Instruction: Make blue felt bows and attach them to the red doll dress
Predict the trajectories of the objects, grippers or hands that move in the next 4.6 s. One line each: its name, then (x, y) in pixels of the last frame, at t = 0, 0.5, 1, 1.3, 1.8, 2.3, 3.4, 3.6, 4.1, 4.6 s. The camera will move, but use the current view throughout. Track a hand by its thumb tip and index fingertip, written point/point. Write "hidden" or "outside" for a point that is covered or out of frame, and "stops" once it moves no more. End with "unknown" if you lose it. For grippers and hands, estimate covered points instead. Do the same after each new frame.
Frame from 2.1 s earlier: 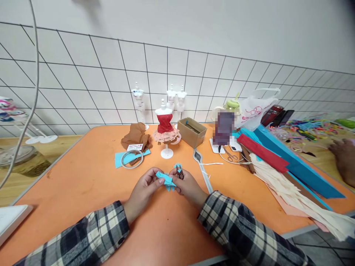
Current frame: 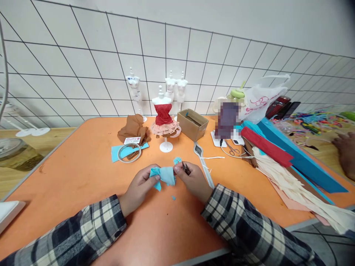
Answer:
light blue felt piece: (164, 176) (148, 162) (154, 167) (155, 170) (161, 175) (158, 179) stops
black thread snips: (186, 168) (174, 194) (204, 116) (208, 129) (183, 166) (176, 165) (170, 175) stops
left hand: (161, 175)/(161, 179) (153, 162)/(151, 160) (157, 166)/(158, 166) (159, 167)/(158, 171) (168, 176)/(166, 178) (165, 171)/(166, 173) (165, 172)/(166, 175) stops
right hand: (175, 168)/(174, 171) (171, 199)/(172, 200) (203, 117)/(197, 115) (199, 127)/(195, 128) (169, 172)/(173, 170) (175, 165)/(173, 166) (171, 177)/(173, 182) stops

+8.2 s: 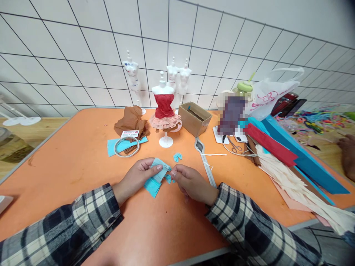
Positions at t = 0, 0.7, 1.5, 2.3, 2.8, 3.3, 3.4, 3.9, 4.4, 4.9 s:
light blue felt piece: (157, 177) (157, 180) (158, 180) (159, 180) (159, 181) (158, 181) (159, 181) (159, 184) (156, 182) (141, 157)
black thread snips: (170, 172) (169, 171) (169, 170) (169, 171) (169, 171) (170, 172) (170, 172) (170, 173) (170, 168) (185, 167)
thin blue felt strip: hidden hidden hidden hidden hidden hidden hidden hidden (171, 167) (187, 169)
left hand: (164, 167)/(166, 170) (167, 172)/(166, 177) (164, 169)/(166, 174) (165, 171)/(165, 177) (165, 170)/(165, 175) (164, 169)/(163, 174) (165, 170)/(164, 176) (167, 173)/(166, 179) (163, 168)/(163, 174) (148, 157)/(151, 152)
right hand: (170, 174)/(173, 181) (169, 174)/(172, 181) (169, 173)/(173, 180) (168, 174)/(172, 180) (169, 174)/(173, 181) (168, 175)/(172, 181) (167, 176)/(171, 181) (168, 175)/(172, 182) (170, 172)/(174, 178) (185, 171)/(185, 168)

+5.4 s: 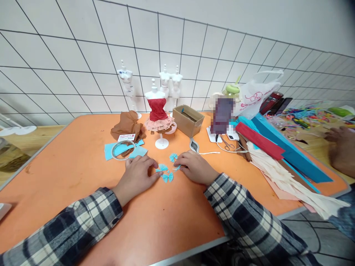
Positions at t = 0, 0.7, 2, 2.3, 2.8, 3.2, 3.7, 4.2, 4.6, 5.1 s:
black thread snips: (179, 166) hidden (192, 163) (192, 163) (192, 163) (192, 163) (192, 163) (192, 163) hidden hidden
blue felt bow: (162, 169) (159, 161) (166, 168) (167, 169) (165, 175) (167, 176) (165, 174) (166, 171) (166, 177) (167, 174)
left hand: (161, 172)/(156, 169) (157, 163)/(156, 160) (167, 170)/(165, 167) (167, 169)/(165, 169) (165, 174)/(163, 174) (158, 178)/(163, 179) (161, 177)/(160, 165) (166, 174)/(166, 175) (165, 178)/(169, 177) (166, 176)/(169, 173)
right hand: (180, 167)/(174, 167) (171, 170)/(171, 170) (163, 170)/(168, 168) (165, 170)/(169, 168) (173, 170)/(169, 162) (165, 181)/(166, 169) (164, 179)/(168, 176) (162, 180)/(168, 176) (177, 168)/(166, 168) (173, 169)/(170, 171)

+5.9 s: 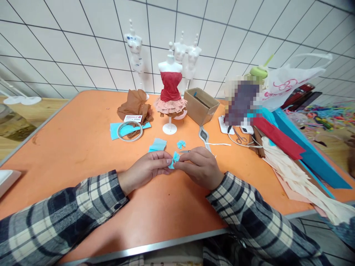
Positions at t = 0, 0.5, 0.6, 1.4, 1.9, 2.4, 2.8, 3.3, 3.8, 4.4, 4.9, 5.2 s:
blue felt bow: (174, 160) (173, 161) (173, 165) (172, 169) (173, 164) (172, 165) (175, 165) (170, 164) (172, 162) (173, 163) (174, 164) (172, 166)
left hand: (173, 160)/(174, 160) (174, 161)/(171, 164) (175, 165)/(172, 166) (170, 172)/(172, 171) (170, 165)/(173, 166) (172, 168)/(172, 171) (175, 164)/(175, 158) (172, 156)/(176, 167) (175, 162)/(171, 165) (173, 163)/(172, 164) (176, 164)/(173, 165) (177, 170)/(173, 173)
right hand: (182, 164)/(174, 168) (182, 163)/(175, 167) (180, 164)/(173, 166) (176, 168)/(176, 169) (177, 165)/(178, 166) (176, 167)/(175, 169) (177, 162)/(177, 148) (180, 168)/(169, 170) (177, 163)/(175, 160) (179, 167)/(177, 169) stops

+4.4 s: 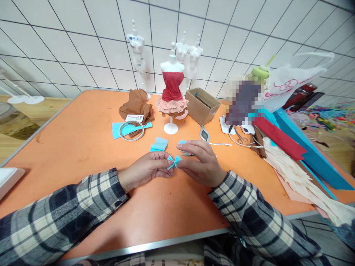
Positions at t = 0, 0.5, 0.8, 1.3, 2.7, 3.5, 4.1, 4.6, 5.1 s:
blue felt bow: (174, 162) (175, 163) (173, 165) (174, 163) (173, 161) (174, 162) (173, 159) (171, 153) (170, 157)
left hand: (174, 162)/(172, 163) (176, 163)/(174, 165) (178, 169)/(174, 172) (172, 174)/(176, 174) (171, 154)/(175, 149) (177, 170)/(178, 149) (180, 165)/(179, 161) (177, 161)/(179, 162) (176, 161)/(174, 161)
right hand: (180, 166)/(178, 168) (179, 168)/(177, 169) (178, 167)/(178, 167) (180, 170)/(180, 171) (181, 161)/(179, 165) (181, 160)/(180, 162) (179, 157)/(181, 151) (180, 158)/(179, 151) (179, 169)/(176, 164)

